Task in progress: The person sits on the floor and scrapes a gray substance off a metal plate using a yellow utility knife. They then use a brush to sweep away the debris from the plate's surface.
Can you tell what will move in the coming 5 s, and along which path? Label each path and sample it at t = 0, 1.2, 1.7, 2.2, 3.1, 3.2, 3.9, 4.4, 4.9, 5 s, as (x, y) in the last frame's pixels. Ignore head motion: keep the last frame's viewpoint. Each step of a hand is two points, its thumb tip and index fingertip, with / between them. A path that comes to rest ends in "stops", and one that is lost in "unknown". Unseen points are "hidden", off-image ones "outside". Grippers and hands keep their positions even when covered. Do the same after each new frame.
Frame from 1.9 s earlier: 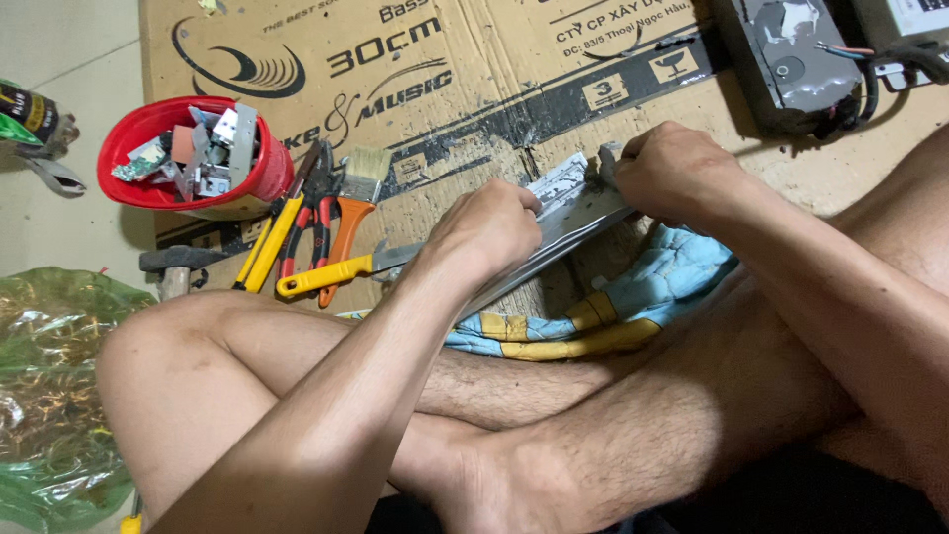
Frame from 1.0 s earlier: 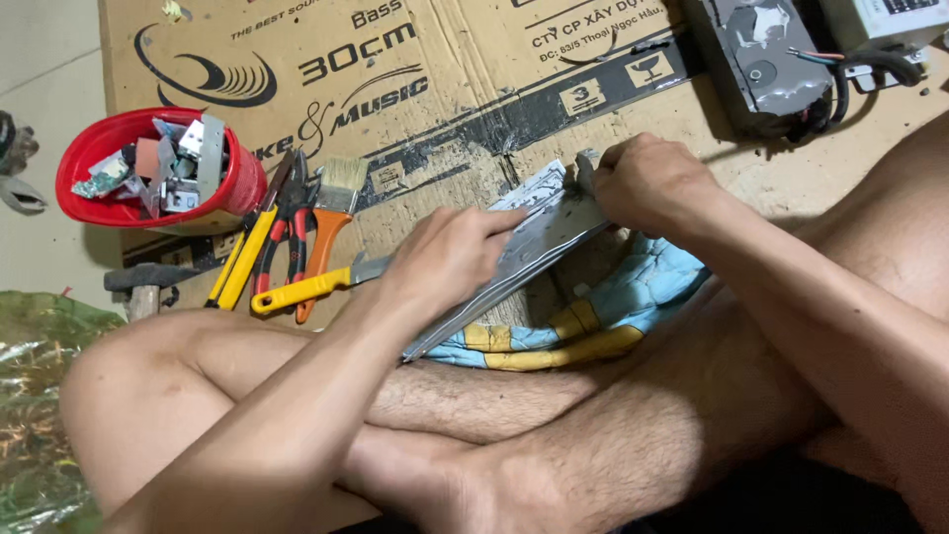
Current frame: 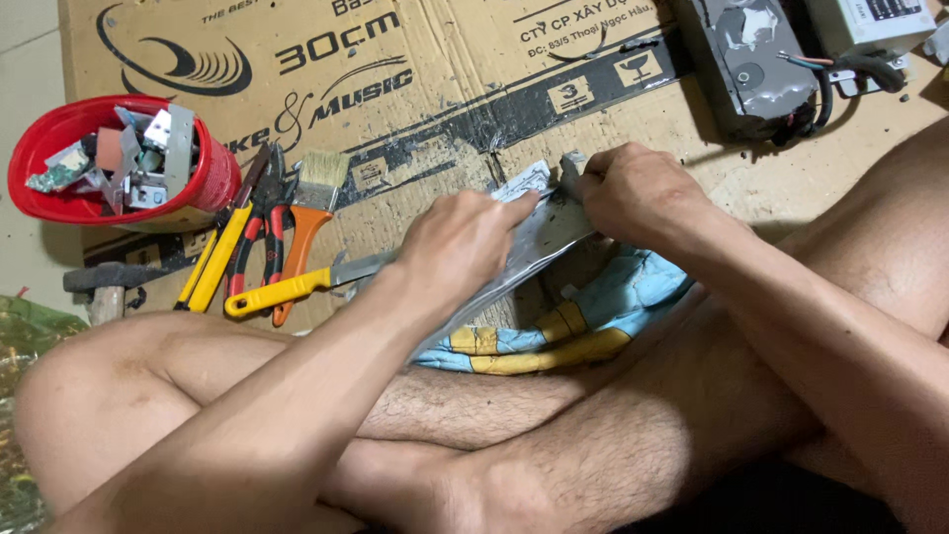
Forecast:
gray metal casing plate: (526, 245) (512, 247) (501, 247) (508, 240) (502, 205) (533, 185) (562, 202) (568, 213) (578, 208) (582, 210)
orange-handled paintbrush: (307, 223) (307, 223) (307, 223) (307, 223) (307, 223) (307, 223) (370, 122) (415, 134) (475, 196) (527, 158)
amber-handled screwdriver: hidden hidden hidden hidden (307, 205) (305, 207) (428, 301) stops
left hand: (496, 225)/(528, 205) (481, 248)/(514, 223) (453, 264)/(479, 241) (453, 272)/(478, 250) (331, 247)/(301, 240) (321, 250)/(295, 247) (364, 176)/(364, 178) (379, 172)/(380, 175) (476, 149)/(478, 171) (531, 140)/(527, 145)
right hand: (587, 180)/(577, 190) (573, 187)/(564, 194) (579, 181)/(572, 192) (577, 183)/(575, 194) (547, 202)/(554, 195) (567, 183)/(578, 157) (602, 209)/(589, 206) (612, 196)/(597, 208) (624, 188)/(602, 204) (619, 192)/(601, 203)

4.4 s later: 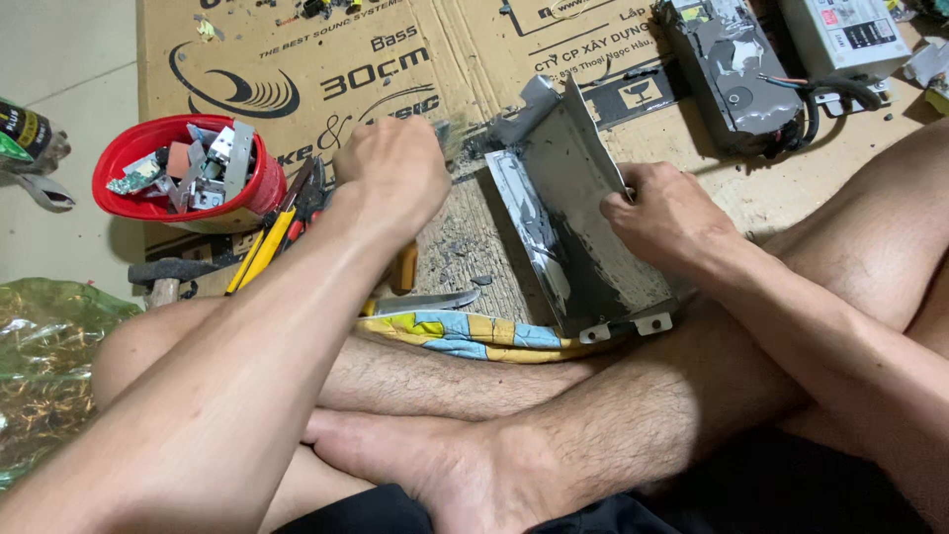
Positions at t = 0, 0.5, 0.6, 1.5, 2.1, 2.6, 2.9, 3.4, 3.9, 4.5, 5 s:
gray metal casing plate: (575, 212) (583, 205) (587, 207) (573, 223) (566, 232) (565, 232) (566, 233) (577, 240) (575, 254) (566, 262) (564, 257)
orange-handled paintbrush: (442, 136) (492, 188) (538, 157) (465, 156) (464, 171) (462, 183) (468, 200) (534, 192) (578, 225) (568, 219) (551, 229)
left hand: (409, 169)/(409, 174) (494, 149)/(496, 170) (542, 142)/(539, 150) (451, 164)/(459, 158) (453, 163)/(456, 172) (447, 192)/(461, 191) (456, 198)/(472, 200) (517, 195)/(531, 186) (543, 219)/(571, 230) (537, 222)/(554, 201) (529, 231)/(543, 235)
right hand: (615, 197)/(602, 209) (623, 187)/(605, 203) (620, 190)/(604, 202) (605, 209)/(597, 210) (596, 223)/(593, 245) (601, 231)/(603, 245) (597, 225)/(590, 240) (614, 247)/(600, 228) (589, 275)/(587, 237) (590, 259)/(585, 237) (589, 246)/(581, 235)

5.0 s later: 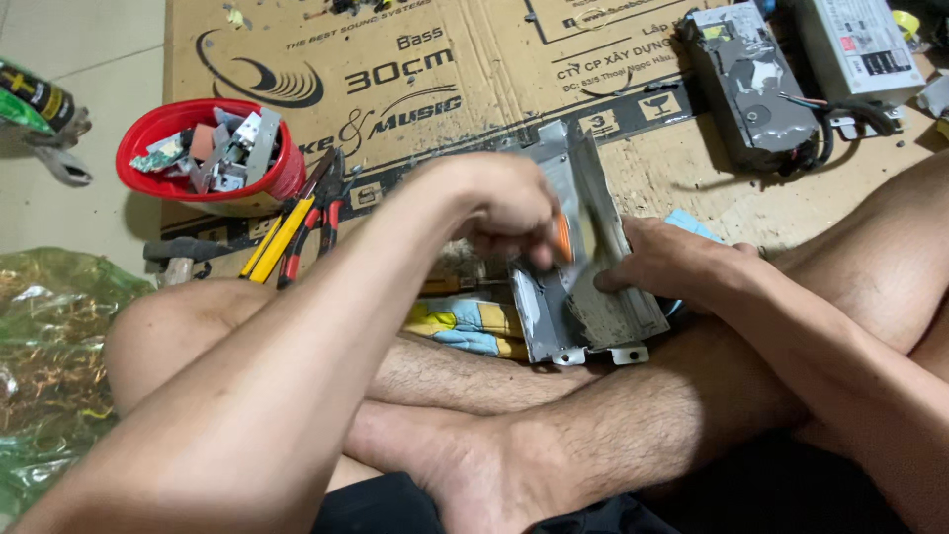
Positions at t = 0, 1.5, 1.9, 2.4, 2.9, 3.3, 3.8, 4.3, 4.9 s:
gray metal casing plate: (578, 264) (558, 218) (549, 230) (561, 238) (556, 237) (559, 240) (566, 244) (551, 236) (572, 243)
yellow-handled knife: hidden (361, 272) (453, 195) (414, 188) (416, 212) (418, 232) (436, 262) (415, 238) (442, 263)
orange-handled paintbrush: (568, 236) (366, 205) stops
left hand: (545, 237)/(558, 242) (362, 289)/(369, 272) (454, 222)/(442, 213) (503, 200)/(476, 209) (503, 195)/(502, 206) (521, 202)/(529, 216) (528, 225)/(537, 239) (510, 203)/(519, 215) (541, 226)/(549, 242)
right hand: (604, 254)/(596, 244) (607, 225)/(610, 202) (599, 228)/(599, 209) (599, 234)/(602, 211) (597, 239)/(597, 224) (593, 234)/(595, 223) (605, 229)/(593, 213) (594, 229)/(596, 215) (594, 229)/(592, 220)

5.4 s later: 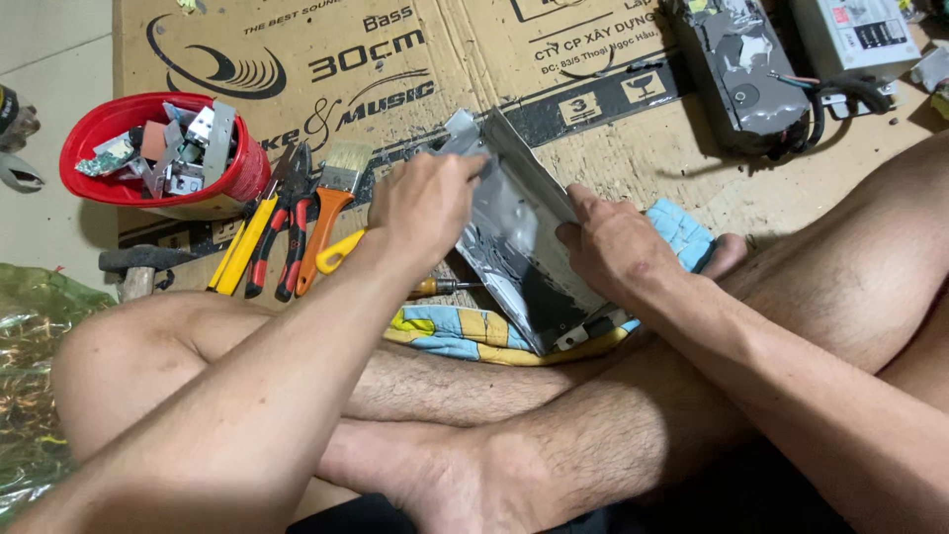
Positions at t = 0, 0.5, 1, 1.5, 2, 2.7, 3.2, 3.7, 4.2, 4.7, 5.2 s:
yellow-handled knife: (353, 246) (351, 259) (356, 264) (368, 278) (363, 279) (372, 278) (373, 291) (375, 284) (372, 275) (373, 278) (350, 293)
left hand: (457, 180)/(477, 171) (457, 197)/(476, 182) (475, 215)/(498, 201) (494, 229)/(518, 218) (479, 233)/(511, 226) (475, 229)/(504, 231) (483, 234)/(512, 240) (487, 230)/(509, 225) (486, 229)/(515, 219) (488, 230)/(506, 217) (460, 227)/(475, 211)

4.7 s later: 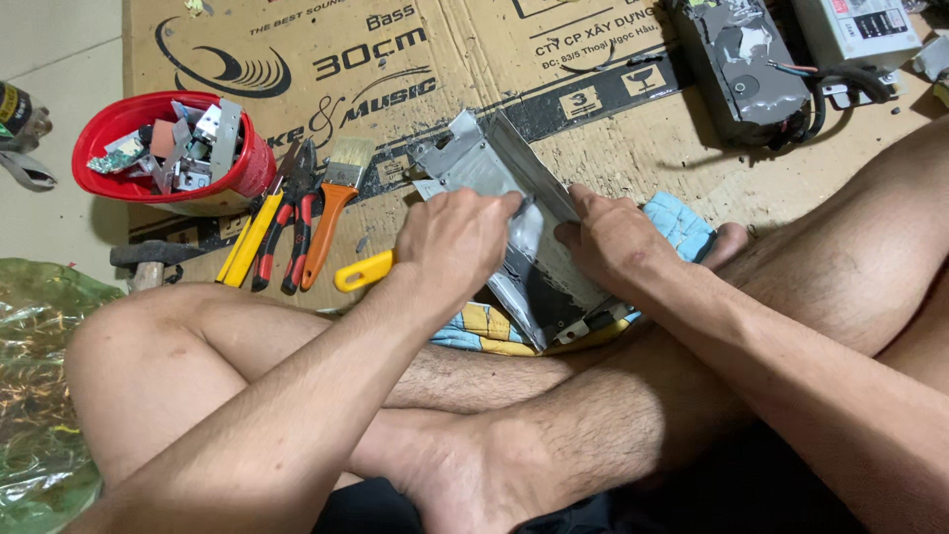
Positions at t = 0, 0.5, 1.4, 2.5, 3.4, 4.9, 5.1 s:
gray metal casing plate: (526, 233) (522, 229) (502, 172) (563, 18) (510, 126) (503, 207) (505, 207)
yellow-handled knife: (377, 267) (355, 282) (343, 311) (326, 194) (353, 210) (276, 253) (283, 250)
left hand: (491, 219)/(509, 208) (463, 216)/(478, 201) (458, 248)/(467, 245) (334, 207)/(329, 201) (357, 221)/(357, 214) (368, 221)/(371, 230) (372, 227)/(376, 236)
right hand: (565, 229)/(569, 208) (564, 229)/(569, 213) (571, 179)/(579, 169) (593, 37)/(534, 45) (547, 177)/(461, 194) (587, 206)/(578, 209) (590, 202)/(577, 212)

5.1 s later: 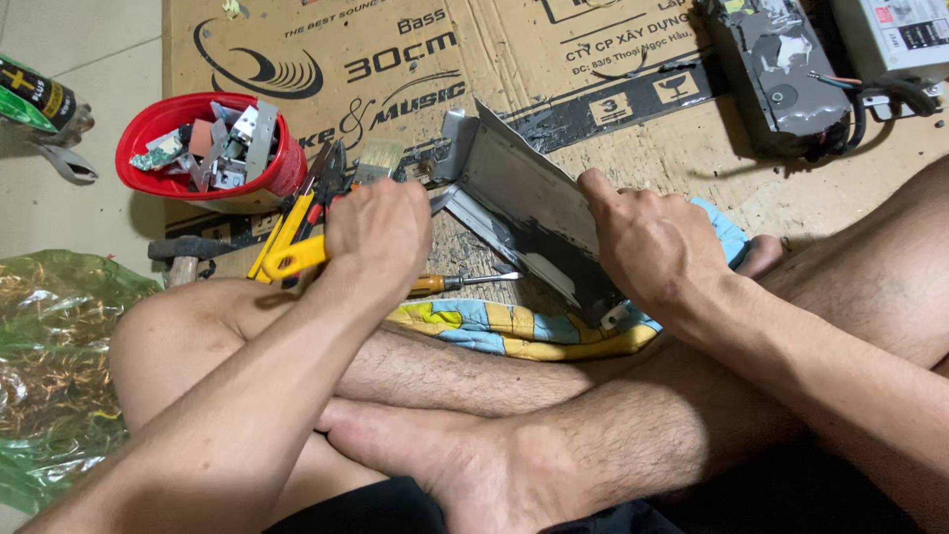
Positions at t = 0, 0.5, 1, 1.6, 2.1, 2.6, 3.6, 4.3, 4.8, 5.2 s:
yellow-handled knife: (311, 252) (317, 283) (304, 261) (314, 262) (305, 265) (308, 247) (333, 224) (329, 236) (344, 209) (306, 205)
left hand: (398, 231)/(401, 240) (427, 219)/(421, 227) (424, 213)/(414, 221) (426, 218)/(427, 231) (416, 220)/(414, 235) (399, 216)/(412, 221) (418, 226)/(412, 233) (418, 228)/(415, 234) (439, 230)/(436, 235) (418, 203)/(405, 205)
right hand: (618, 212)/(603, 221) (615, 219)/(604, 220) (609, 219)/(599, 216) (614, 220)/(598, 215) (612, 220)/(599, 220) (610, 221)/(598, 222) (613, 232)/(593, 221) stops

